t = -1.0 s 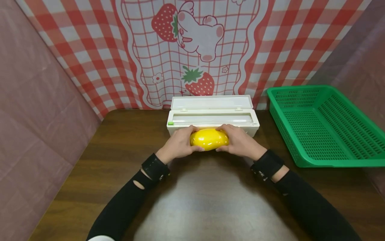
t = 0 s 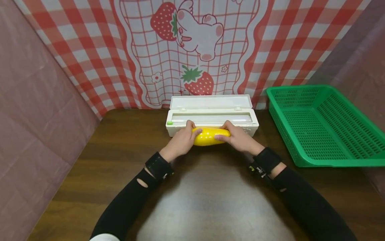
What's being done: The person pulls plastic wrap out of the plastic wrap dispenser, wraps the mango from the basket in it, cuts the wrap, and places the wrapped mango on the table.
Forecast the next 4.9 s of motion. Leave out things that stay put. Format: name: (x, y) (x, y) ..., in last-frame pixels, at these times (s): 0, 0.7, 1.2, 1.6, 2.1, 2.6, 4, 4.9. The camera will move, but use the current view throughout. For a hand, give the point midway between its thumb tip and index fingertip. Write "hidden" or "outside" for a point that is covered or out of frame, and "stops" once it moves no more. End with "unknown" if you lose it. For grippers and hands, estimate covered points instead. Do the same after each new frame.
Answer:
left hand: (202, 129) (201, 126) (203, 126) (217, 138) (212, 135) (213, 135) (205, 139) (204, 141)
right hand: (222, 134) (223, 135) (226, 136) (227, 130) (230, 131) (231, 135) (223, 137) (223, 140)

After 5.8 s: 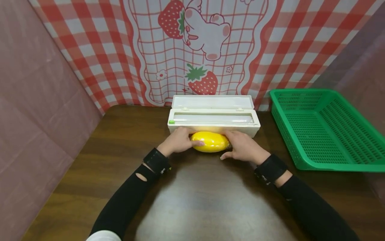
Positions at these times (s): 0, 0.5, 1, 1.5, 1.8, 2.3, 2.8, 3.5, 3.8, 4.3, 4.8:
yellow mango: (211, 142) (210, 139) (212, 137) (215, 137) (215, 136) (213, 135) (213, 135) (213, 136) (213, 138) (213, 141) (213, 141)
left hand: (205, 141) (203, 136) (201, 132) (213, 140) (211, 136) (210, 136) (211, 134) (208, 138) (208, 141) stops
right hand: (223, 144) (222, 141) (223, 140) (225, 138) (226, 135) (226, 136) (225, 138) (221, 138) (221, 139) stops

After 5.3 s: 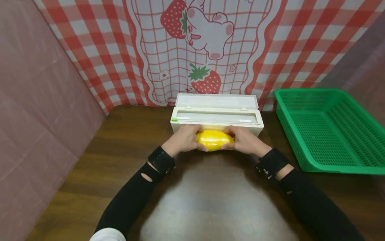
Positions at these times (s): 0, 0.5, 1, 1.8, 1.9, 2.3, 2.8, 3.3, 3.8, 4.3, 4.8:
clear plastic wrap sheet: (214, 138) (213, 140) (208, 143) (213, 147) stops
left hand: (208, 141) (207, 141) (189, 120) (185, 121) (184, 121) (183, 121) (184, 119) stops
right hand: (225, 141) (225, 142) (216, 131) (180, 122) (178, 123) (176, 127) (180, 127) (193, 128) (210, 128) (244, 128) (257, 125)

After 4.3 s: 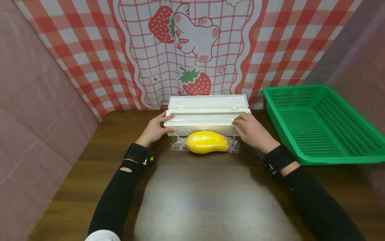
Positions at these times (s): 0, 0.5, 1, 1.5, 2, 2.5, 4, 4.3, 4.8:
left hand: (179, 122) (179, 122) (179, 124) (198, 131) (209, 140) (208, 143) (219, 142) (213, 143) (208, 130)
right hand: (235, 126) (248, 123) (238, 127) (237, 129) (240, 133) (240, 136) (218, 141) (218, 143) (217, 145)

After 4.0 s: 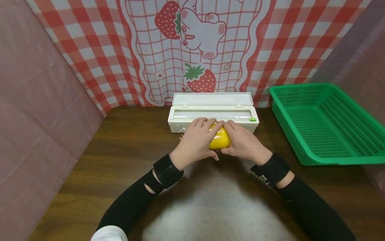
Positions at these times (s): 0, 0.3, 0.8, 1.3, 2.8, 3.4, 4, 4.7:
clear plastic wrap sheet: (218, 136) (217, 138) (216, 139) (211, 135) (211, 139) (216, 135) stops
left hand: (223, 140) (218, 140) (213, 127) (198, 114) (214, 118) (203, 110) (214, 131) (212, 135)
right hand: (223, 138) (222, 141) (222, 143) (220, 137) (219, 140) (226, 136) (217, 132) (222, 131)

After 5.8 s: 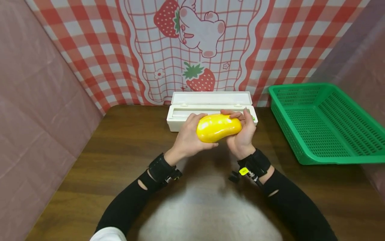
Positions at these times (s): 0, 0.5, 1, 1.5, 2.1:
yellow mango: (218, 127) (218, 128) (219, 131) (220, 135) (216, 139)
clear plastic wrap sheet: (218, 127) (218, 128) (219, 131) (220, 135) (216, 139)
left hand: (216, 129) (216, 130) (217, 133) (217, 137) (214, 141)
right hand: (240, 113) (241, 115) (242, 117) (233, 124) (225, 140)

